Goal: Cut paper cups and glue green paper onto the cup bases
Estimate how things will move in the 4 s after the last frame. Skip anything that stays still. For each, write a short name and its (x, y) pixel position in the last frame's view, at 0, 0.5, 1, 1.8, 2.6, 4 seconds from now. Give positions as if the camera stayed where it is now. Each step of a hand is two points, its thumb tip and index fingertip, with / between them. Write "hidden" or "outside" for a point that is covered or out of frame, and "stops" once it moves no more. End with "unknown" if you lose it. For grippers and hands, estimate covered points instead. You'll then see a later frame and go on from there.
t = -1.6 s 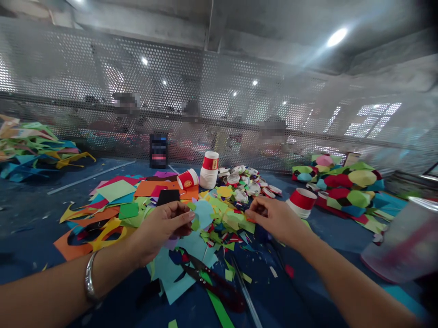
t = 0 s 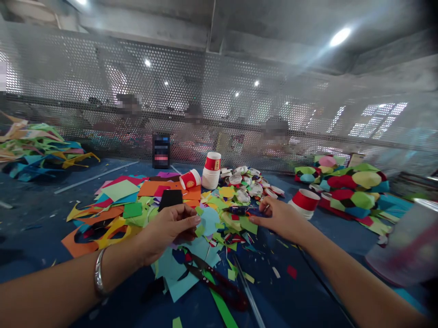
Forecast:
round cup base with light blue paper: (208, 220) (209, 221) (209, 221) (204, 216) (205, 218) (199, 200)
left hand: (205, 217)/(197, 220) (204, 218)/(197, 221) (204, 218)/(198, 219) (201, 214)/(194, 217) (201, 213)/(194, 217) (193, 201)/(190, 204)
right hand: (251, 216)/(261, 212) (247, 219)/(260, 212) (245, 220)/(256, 214) (251, 220)/(258, 211) (254, 220)/(257, 213) (232, 226)/(236, 225)

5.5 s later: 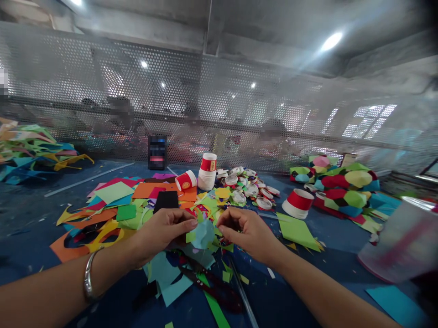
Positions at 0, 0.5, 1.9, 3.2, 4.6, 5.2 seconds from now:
round cup base with light blue paper: (204, 233) (204, 239) (204, 247) (204, 215) (208, 230) (205, 216)
left hand: (200, 221)/(197, 227) (201, 224)/(199, 235) (204, 231)/(203, 239) (197, 228)/(201, 221) (205, 230)/(199, 233) (201, 218)/(195, 222)
right hand: (221, 230)/(220, 230) (219, 235)/(218, 235) (214, 245)/(217, 237) (225, 214)/(226, 219) (219, 223)/(219, 225) (215, 229)/(220, 239)

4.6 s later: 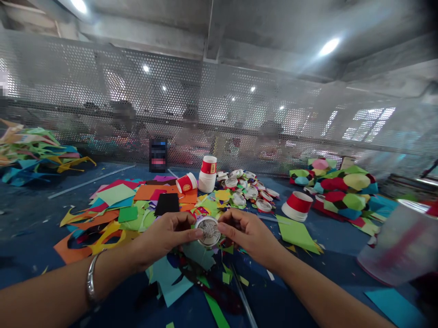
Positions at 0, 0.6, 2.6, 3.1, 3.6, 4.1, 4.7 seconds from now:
round cup base with light blue paper: (208, 231) (205, 218) (209, 222) (209, 220) (209, 221) (213, 233) hidden
left hand: (205, 232)/(199, 235) (202, 219)/(196, 223) unknown
right hand: (219, 225)/(219, 227) (215, 230)/(220, 241) (220, 232)/(223, 240) (221, 231)/(226, 239) (221, 230)/(226, 239) (224, 239)/(229, 246) (250, 196)/(249, 205)

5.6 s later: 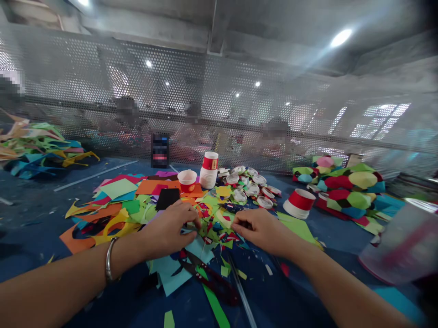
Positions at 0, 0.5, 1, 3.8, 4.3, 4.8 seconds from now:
left hand: (195, 233)/(200, 229) (201, 227)/(200, 227) (199, 232)/(201, 232) (169, 200)/(171, 195) (205, 167)/(207, 156) (213, 156)/(211, 151)
right hand: (234, 225)/(241, 234) (235, 227)/(241, 236) (234, 228)/(239, 236) (255, 203)/(258, 209) (255, 203)/(257, 209) (257, 201)/(260, 207)

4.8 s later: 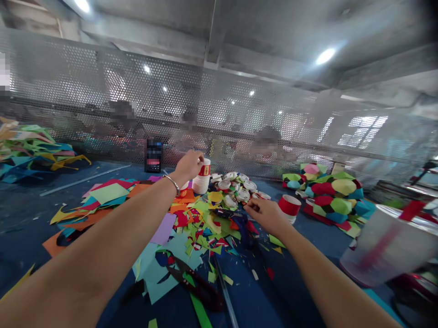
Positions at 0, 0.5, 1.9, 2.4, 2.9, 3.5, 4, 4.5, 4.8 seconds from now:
left hand: (205, 162)/(203, 158) (206, 162)/(204, 158) (217, 190)/(216, 184) (216, 177)/(214, 173) (231, 167)/(228, 165) (227, 187)/(224, 180) (226, 188)/(224, 181) unknown

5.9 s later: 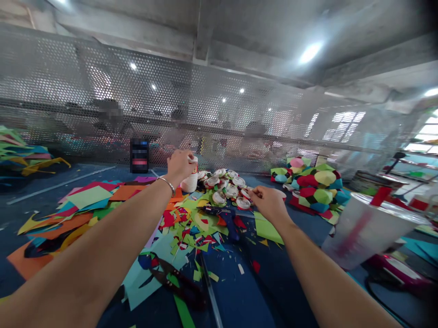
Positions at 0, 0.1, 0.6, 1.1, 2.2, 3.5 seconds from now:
red and white paper cup: (193, 166) (193, 166) (192, 153) (188, 164) (155, 200) (176, 208)
red and black scissors: (176, 279) (176, 279) (176, 279) (176, 279) (172, 268) (205, 219)
left hand: (195, 161)/(192, 158) (195, 162)/(193, 160) (194, 150)/(192, 150) (178, 152)/(177, 161) (154, 202)/(153, 195) (171, 217)/(177, 205)
right hand: (248, 190)/(251, 199) (249, 191)/(251, 198) (253, 189)/(254, 197) (241, 194)/(243, 200) (187, 276)/(185, 275) (193, 218)/(194, 221)

